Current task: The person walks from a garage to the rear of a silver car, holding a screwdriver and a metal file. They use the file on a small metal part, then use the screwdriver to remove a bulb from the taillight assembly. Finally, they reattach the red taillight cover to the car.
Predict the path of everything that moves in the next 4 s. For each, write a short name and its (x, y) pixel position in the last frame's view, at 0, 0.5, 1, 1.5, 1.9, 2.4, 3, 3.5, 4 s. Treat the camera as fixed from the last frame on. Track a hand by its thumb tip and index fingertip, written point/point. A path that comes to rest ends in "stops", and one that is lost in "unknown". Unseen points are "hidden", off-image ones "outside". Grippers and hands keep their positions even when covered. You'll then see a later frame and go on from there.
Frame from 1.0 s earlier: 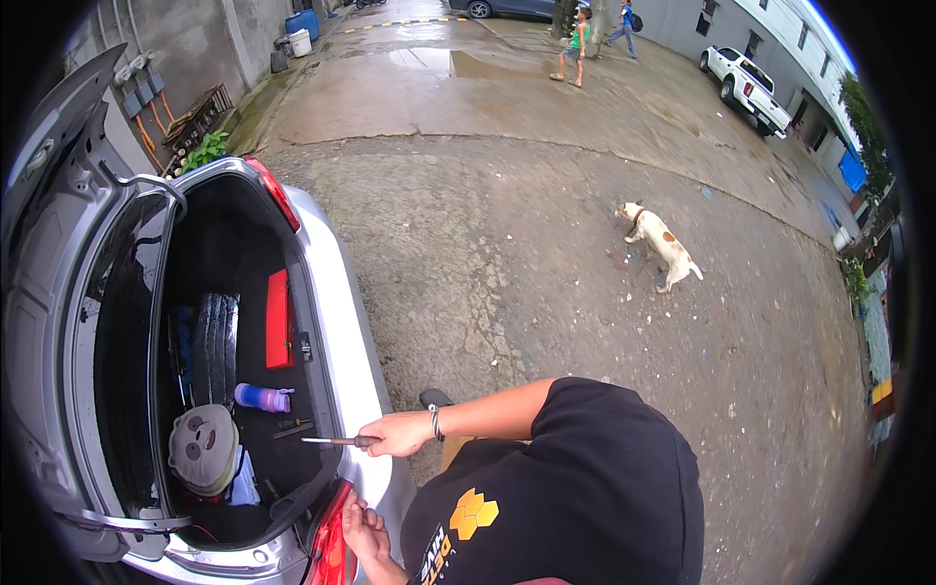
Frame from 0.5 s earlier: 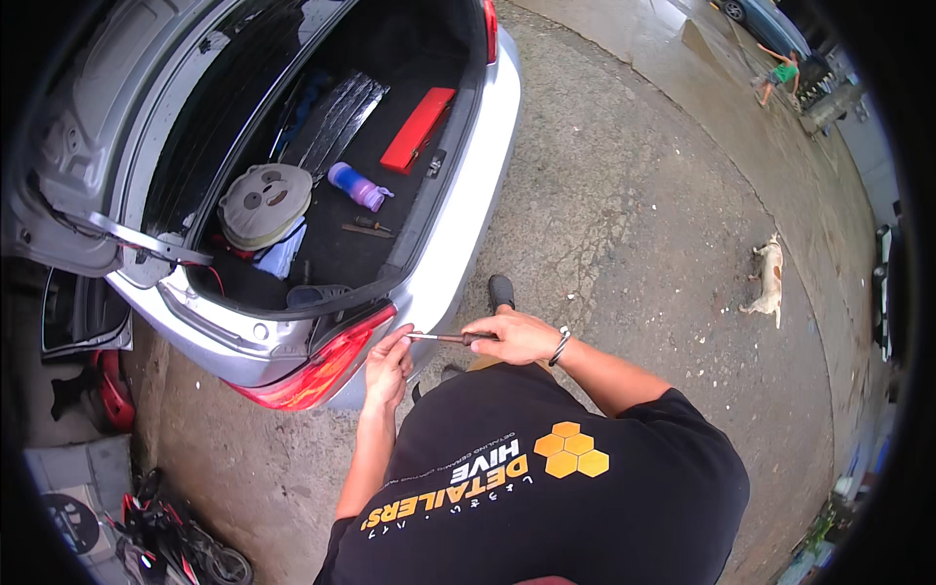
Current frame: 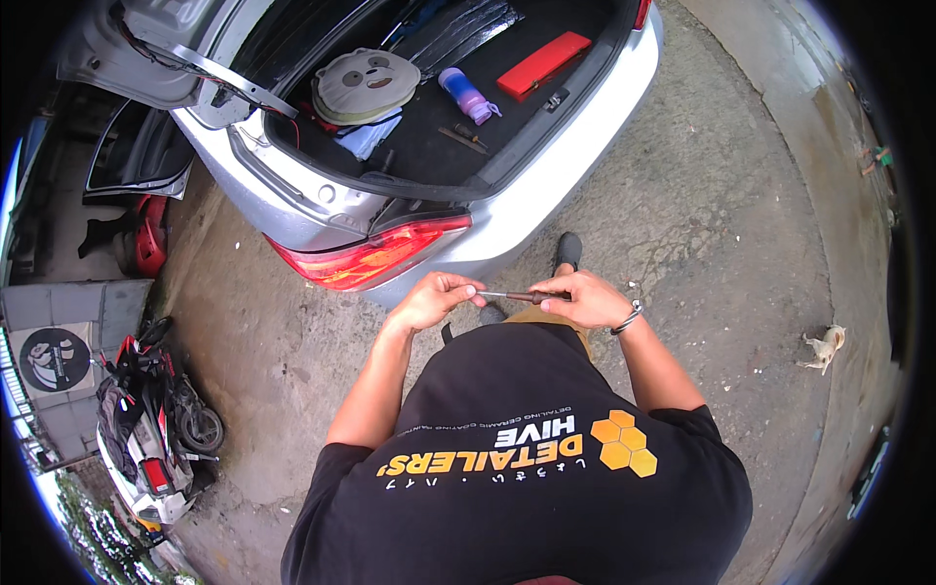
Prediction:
brown-handled screwdriver: (522, 295) (517, 290) (506, 278) (463, 242) (451, 237) (446, 232) (463, 236) (461, 229) (471, 233)
left hand: (475, 289)/(483, 289) (467, 278)/(478, 283) (459, 253)/(468, 261) (430, 218)/(445, 209) (430, 223)/(436, 208) (429, 219)/(440, 211) (436, 211)/(452, 217) (437, 206)/(456, 213) (441, 208)/(462, 222)
right hand: (545, 306)/(536, 290) (537, 301)/(526, 288) (527, 299)/(517, 274) (489, 270)/(477, 245) (473, 259)/(462, 235) (464, 254)/(456, 229) (476, 257)/(476, 252) (484, 251)/(491, 240) (488, 234)/(477, 254)

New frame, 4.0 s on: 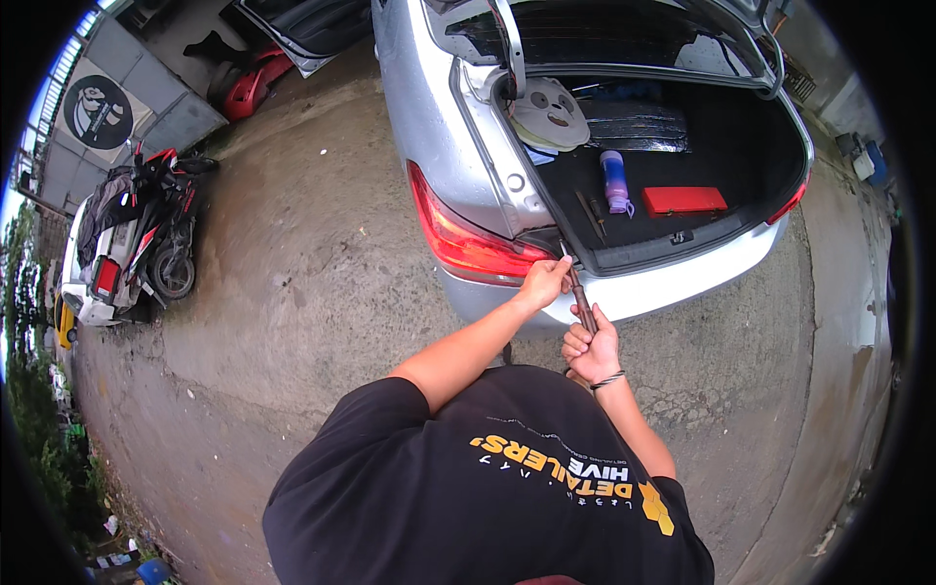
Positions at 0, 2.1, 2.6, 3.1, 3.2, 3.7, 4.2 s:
brown-handled screwdriver: (579, 295) (580, 285) (569, 288) (567, 284) (566, 281) (581, 330) (604, 341)
left hand: (569, 260)/(573, 281) (475, 256)/(466, 275) (460, 254)/(456, 273) (458, 256)/(455, 275) (461, 257)/(457, 275) (498, 319)/(509, 313) (538, 336)/(544, 334)
right hand: (595, 305)/(576, 314) (583, 306)/(581, 302) (575, 299)/(566, 299) (569, 297)/(574, 284) (566, 297)/(568, 284) (586, 349)/(587, 333) (605, 366)/(610, 346)

